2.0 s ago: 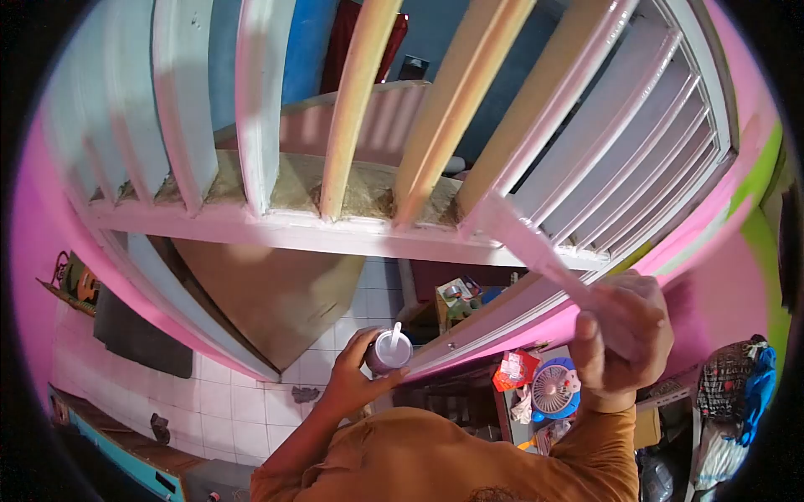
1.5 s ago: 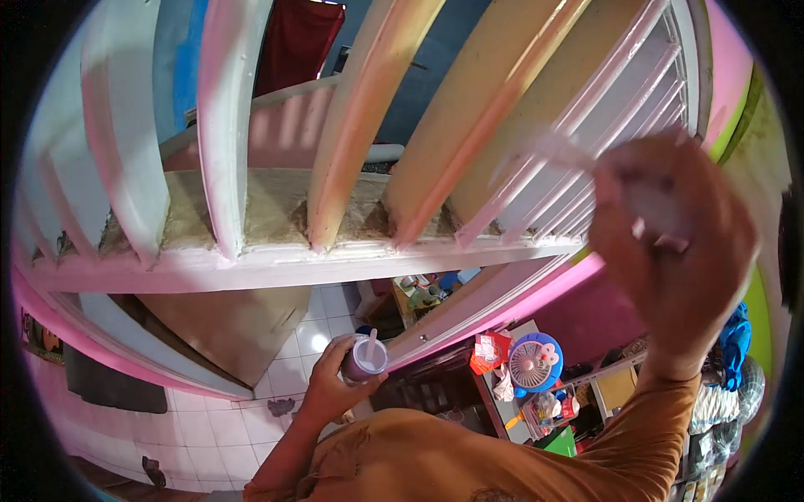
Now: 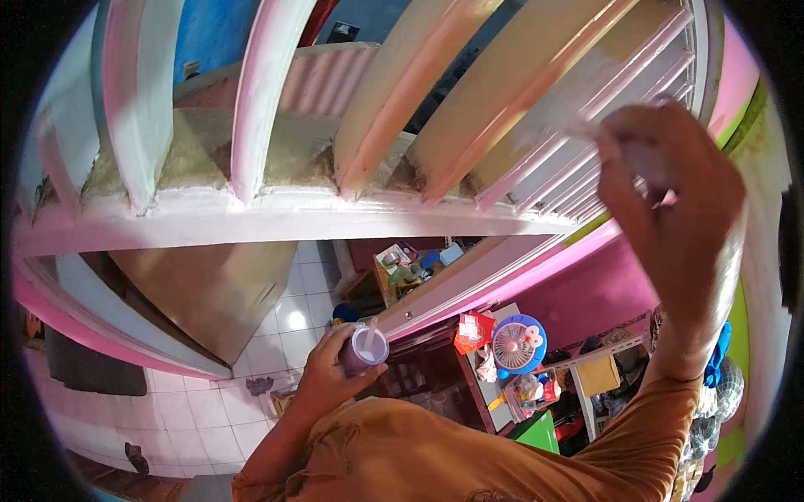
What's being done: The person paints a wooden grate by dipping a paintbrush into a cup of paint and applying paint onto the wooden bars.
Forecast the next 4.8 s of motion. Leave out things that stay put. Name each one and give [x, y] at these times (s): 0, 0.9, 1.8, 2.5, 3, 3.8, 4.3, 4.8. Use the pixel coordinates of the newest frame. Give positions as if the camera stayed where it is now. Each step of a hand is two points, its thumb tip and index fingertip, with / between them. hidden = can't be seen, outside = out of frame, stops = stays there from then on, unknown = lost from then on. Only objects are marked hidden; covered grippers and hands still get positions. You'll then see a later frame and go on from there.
pink paint-covered paintbrush: [601, 137] [562, 182] [677, 64] [709, 30] hidden hidden hidden [735, 63]
right hand: [608, 141]/[613, 129] [591, 186]/[587, 170] [697, 70]/[697, 59] [713, 43]/[724, 57] unknown

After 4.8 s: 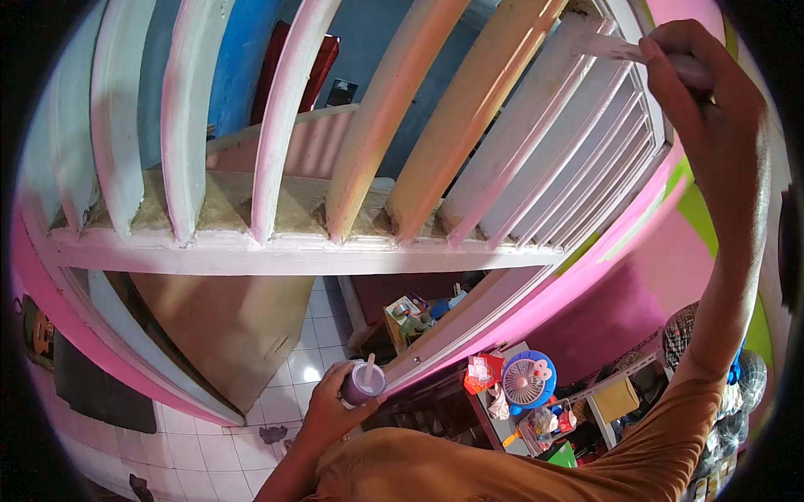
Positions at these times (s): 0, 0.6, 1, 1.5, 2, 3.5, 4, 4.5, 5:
pink paint-covered paintbrush: [634, 53] [609, 79] [493, 191] [472, 221] [460, 208] [511, 317] [484, 336] [488, 321] [467, 330]
small purple paint cup with stirrer: [364, 383] [361, 386] [357, 388] [353, 388] [351, 385] [361, 375] [383, 369] [395, 357] [392, 355]
left hand: [380, 402]/[357, 366] [380, 405]/[355, 370] [374, 406]/[347, 371] [369, 406]/[342, 370] [367, 401]/[343, 368] [378, 390]/[352, 360] [400, 384]/[376, 349] [413, 373]/[384, 340] [408, 373]/[381, 332]
right hand: [654, 57]/[657, 54] [627, 84]/[629, 75] [508, 201]/[508, 184] [492, 222]/[486, 206] [486, 220]/[481, 204] [530, 330]/[533, 317] [502, 346]/[498, 329] [511, 332]/[517, 320] [481, 328]/[482, 320]

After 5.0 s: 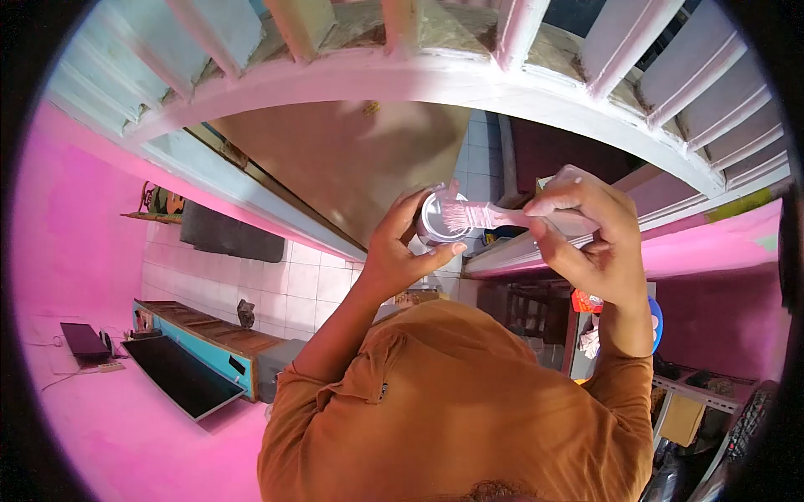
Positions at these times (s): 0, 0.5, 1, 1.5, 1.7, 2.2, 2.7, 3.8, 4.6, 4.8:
pink paint-covered paintbrush: [513, 217] [470, 215] [503, 196] [522, 201] [543, 209] [568, 206] [554, 161] outside [360, 72] [399, 40]
small purple paint cup with stirrer: [443, 220] [438, 224] [428, 216] [432, 205] [437, 207] [441, 193] [410, 176] [383, 227] [375, 235] [369, 235]
left hand: [456, 249]/[439, 188] [450, 253]/[431, 194] [443, 248]/[420, 180] [452, 242]/[425, 171] [457, 244]/[428, 167] [470, 239]/[434, 144] [445, 224]/[411, 125] [404, 258]/[382, 199] [391, 261]/[373, 202] [387, 261]/[368, 205]
right hand: [541, 226]/[540, 212] [490, 222]/[482, 206] [541, 194]/[542, 184] [577, 191]/[566, 196] [605, 205]/[592, 205] [639, 235]/[628, 226] [668, 204]/[641, 186] [601, 17]/[619, 22] [476, 125]/[233, 131] [500, 126]/[310, 47]

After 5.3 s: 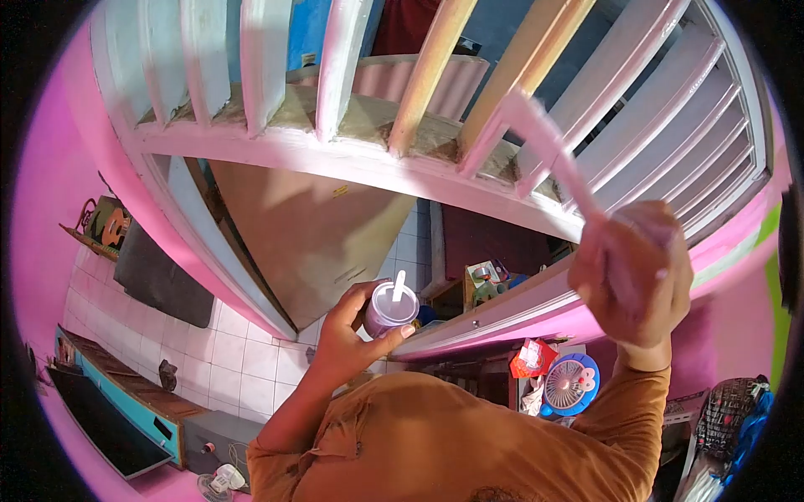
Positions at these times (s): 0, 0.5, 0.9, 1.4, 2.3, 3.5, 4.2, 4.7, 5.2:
pink paint-covered paintbrush: [572, 179] [547, 230] [555, 223] [582, 170] [696, 67] [730, 58] [718, 69] [688, 98] [717, 72]
small purple paint cup with stirrer: [392, 310] [394, 310] [398, 309] [402, 308] [408, 313] [403, 312] [409, 311] [411, 312] [412, 318]
left hand: [409, 331]/[390, 285] [411, 331]/[394, 287] [414, 329]/[397, 286] [418, 329]/[401, 287] [423, 332]/[407, 295] [421, 331]/[402, 291] [426, 333]/[406, 294] [428, 338]/[407, 298] [429, 339]/[412, 298]
right hand: [586, 226]/[634, 170] [565, 262]/[577, 245] [567, 257]/[575, 244] [593, 215]/[628, 193] [701, 121]/[728, 110] unknown

